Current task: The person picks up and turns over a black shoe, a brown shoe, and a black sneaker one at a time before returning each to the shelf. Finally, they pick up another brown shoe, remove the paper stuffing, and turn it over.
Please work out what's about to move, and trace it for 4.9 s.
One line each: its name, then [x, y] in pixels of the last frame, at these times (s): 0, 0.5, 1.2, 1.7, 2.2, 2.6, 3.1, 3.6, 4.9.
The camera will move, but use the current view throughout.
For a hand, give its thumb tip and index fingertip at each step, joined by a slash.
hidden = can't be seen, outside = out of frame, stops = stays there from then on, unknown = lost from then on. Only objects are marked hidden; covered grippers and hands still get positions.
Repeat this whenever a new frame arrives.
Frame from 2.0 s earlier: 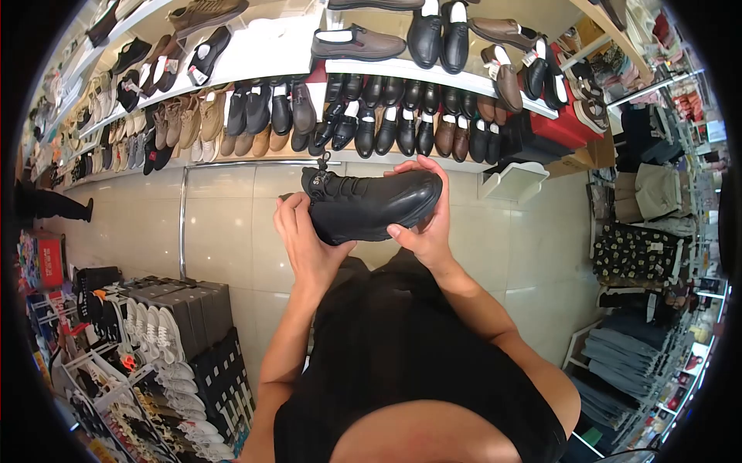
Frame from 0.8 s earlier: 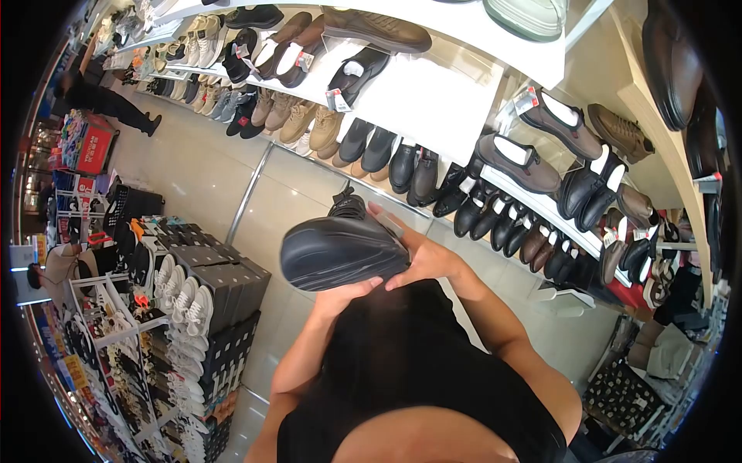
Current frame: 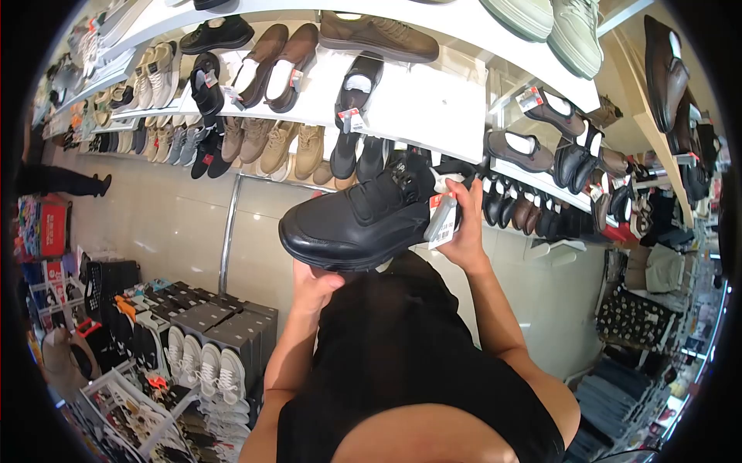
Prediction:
black lace-up shoe: [369, 220] [370, 234] [354, 289] [290, 254] [334, 241] [379, 178] [438, 122] [443, 123] [456, 125]
left hand: [347, 278]/[316, 203] [339, 255]/[338, 214] [318, 319]/[319, 287] [265, 292]/[253, 246] [295, 276]/[288, 218] [347, 201]/[348, 169] [419, 142]/[416, 119] [349, 96]/[348, 82] [380, 76]/[391, 67]
right hand: [424, 225]/[446, 180] [416, 255]/[452, 216] [402, 333]/[453, 284] [357, 244]/[372, 223] [392, 229]/[379, 220] [426, 161]/[432, 151] [477, 89]/[477, 88] [468, 72]/[466, 69] [486, 93]/[488, 93]

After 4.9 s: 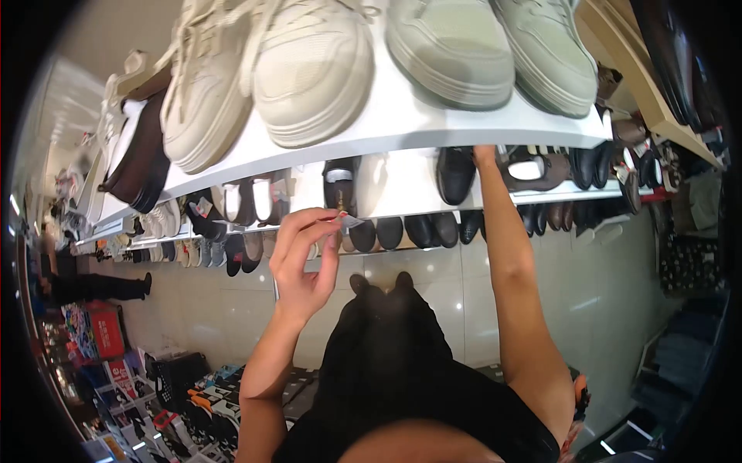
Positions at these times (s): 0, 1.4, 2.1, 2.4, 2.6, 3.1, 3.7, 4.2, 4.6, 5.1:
brown leather slip-on shoe: [139, 141] [185, 291] [370, 420] [415, 445] [417, 440] [347, 452] [295, 427] [261, 387] [256, 361] [225, 309]
left hand: [329, 236]/[334, 226] [189, 359]/[177, 331] [341, 440]/[317, 403] outside/[370, 432] [355, 452]/[383, 432] [325, 452]/outside [278, 422]/[306, 423] [277, 404]/[279, 383] [280, 380]/[276, 361] [197, 334]/[205, 299]
right hand: [474, 124]/[477, 121] [328, 412]/[324, 402] [416, 419]/[415, 408] [462, 433]/[460, 421] [465, 431]/[459, 419] [365, 453]/[362, 437] [300, 452]/[302, 433] [294, 415]/[292, 387] [292, 361]/[284, 351] [265, 314]/[268, 300]

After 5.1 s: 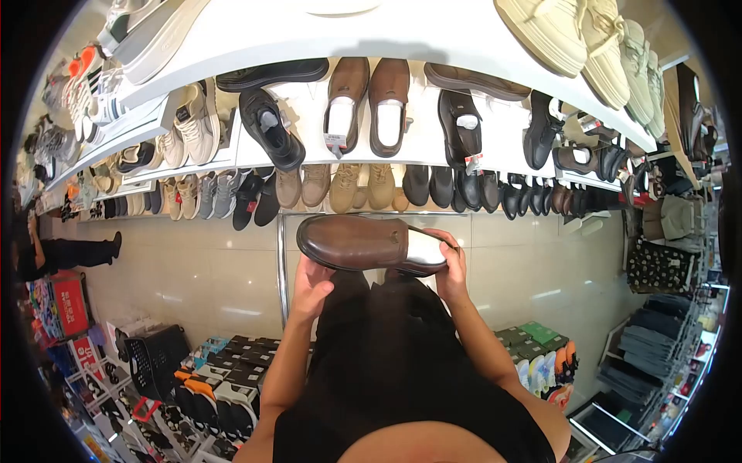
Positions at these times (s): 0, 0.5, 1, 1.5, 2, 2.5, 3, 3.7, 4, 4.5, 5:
brown leather slip-on shoe: [371, 244] [347, 207] [379, 185] [394, 197] [347, 282] [391, 335] [510, 352] [587, 318] [608, 291] [632, 276] [647, 264]
left hand: [333, 285]/[323, 234] [318, 214]/[322, 171] [346, 185]/[343, 154] [346, 212]/[347, 192] [286, 280]/[308, 257] [333, 329]/[362, 309] [495, 356]/[501, 339] [587, 287]/[586, 284] [607, 252]/[604, 255] [635, 249]/[631, 245] [656, 250]/[650, 238]
right hand: [444, 244]/[428, 231] [420, 217]/[409, 204] [445, 190]/[431, 182] [461, 191]/[449, 177] [427, 296]/[417, 252] [463, 338]/[443, 322] [545, 352]/[529, 341] [599, 332]/[593, 326] [620, 313]/[613, 305] [640, 301]/[634, 289] [652, 281]/[644, 272]

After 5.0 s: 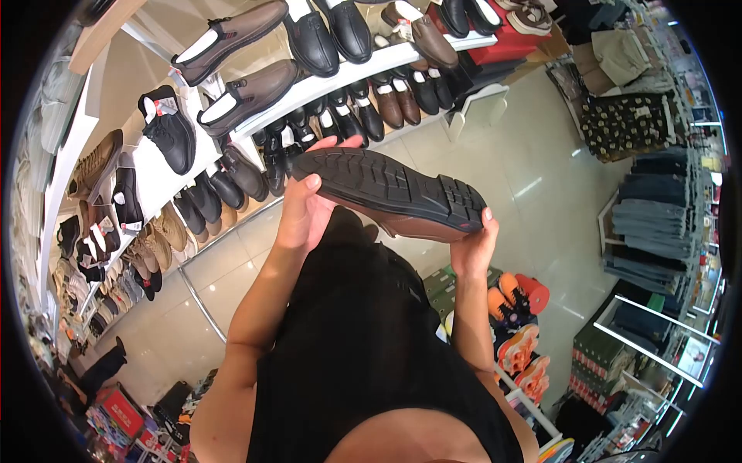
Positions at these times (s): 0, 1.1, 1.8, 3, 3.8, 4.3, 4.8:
brown leather slip-on shoe: [391, 194] [448, 44] [534, 69] [542, 204] [552, 151] [526, 147] [421, 188]
left hand: [315, 174]/[341, 136] [385, 36]/[396, 34] [493, 62]/[484, 65] [535, 192]/[524, 177] [555, 169]/[532, 155] [522, 189]/[491, 176] [430, 246]/[370, 224]
right hand: [491, 206]/[459, 191] [524, 55]/[493, 52] [570, 81]/[553, 59] [555, 220]/[554, 173] [565, 159]/[567, 119] [545, 104]/[520, 94] [437, 118]/[413, 115]

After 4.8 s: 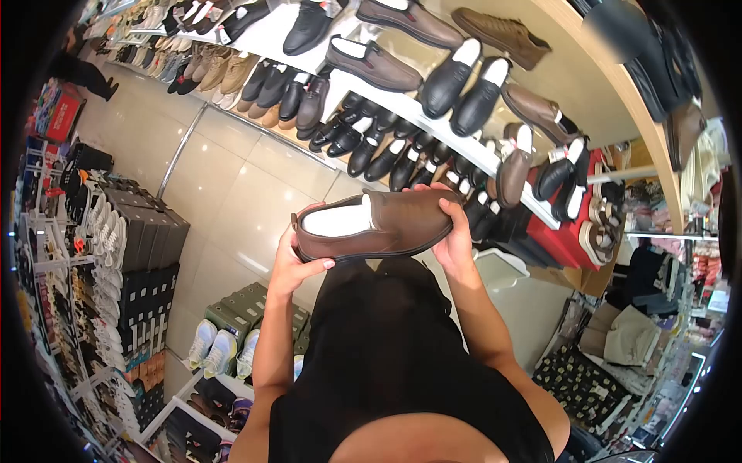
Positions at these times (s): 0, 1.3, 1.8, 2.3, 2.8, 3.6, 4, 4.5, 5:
brown leather slip-on shoe: [377, 226] [203, 77] [160, 80] [156, 59] [157, 39] [179, 18] [189, 27] stops
left hand: [334, 263]/[322, 206] [162, 111]/[185, 100] [128, 109]/[145, 102] [130, 76]/[142, 75] [136, 57]/[146, 52] [155, 31]/[167, 24] [182, 17]/[185, 6] [198, 14]/[203, 6] [189, 21]/[197, 13]
right hand: [444, 200]/[432, 182] [220, 28]/[216, 29] [172, 35]/[173, 38] [172, 23]/[172, 27] [172, 8]/[172, 13] [167, 19]/[178, 17] [175, 27]/[189, 24] [178, 28]/[203, 19] [171, 31]/[195, 22]

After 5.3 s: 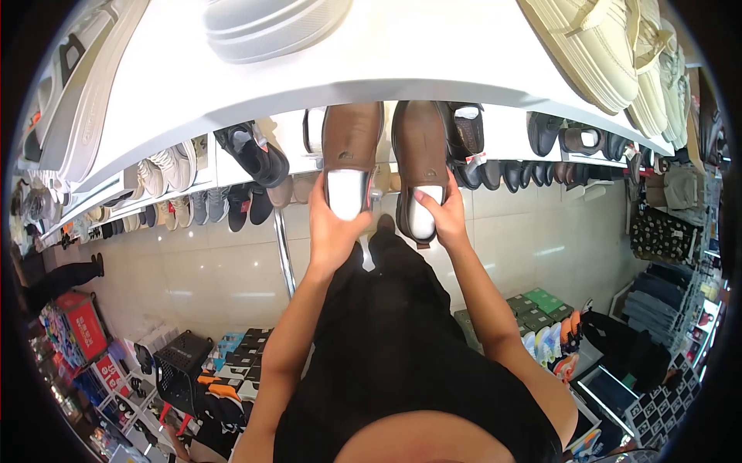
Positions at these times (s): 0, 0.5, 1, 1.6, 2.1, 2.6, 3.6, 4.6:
brown leather slip-on shoe: [421, 170] [380, 116] [385, 111] stops
brown leather slip-on shoe with tag: [350, 156] [305, 175] [307, 189] [460, 307] [555, 358] [586, 334] [607, 296] [628, 289]
white shoe stuffing insert: [345, 193] [310, 226] [309, 241] [420, 321] [537, 357] [564, 322] [615, 266] [644, 272]
left hand: [365, 214]/[331, 174] [335, 238]/[302, 204] [330, 254]/[296, 219] [419, 353]/[435, 300] [532, 369]/[552, 361] [559, 334]/[585, 318] [628, 268]/[626, 249] [655, 273]/[652, 260]
right hand: [415, 194]/[435, 161] [369, 115]/[389, 98] [384, 149]/[407, 130] [518, 299]/[504, 268] [578, 366]/[583, 344] [607, 351]/[615, 327] [630, 312]/[632, 292] [645, 300]/[647, 284]

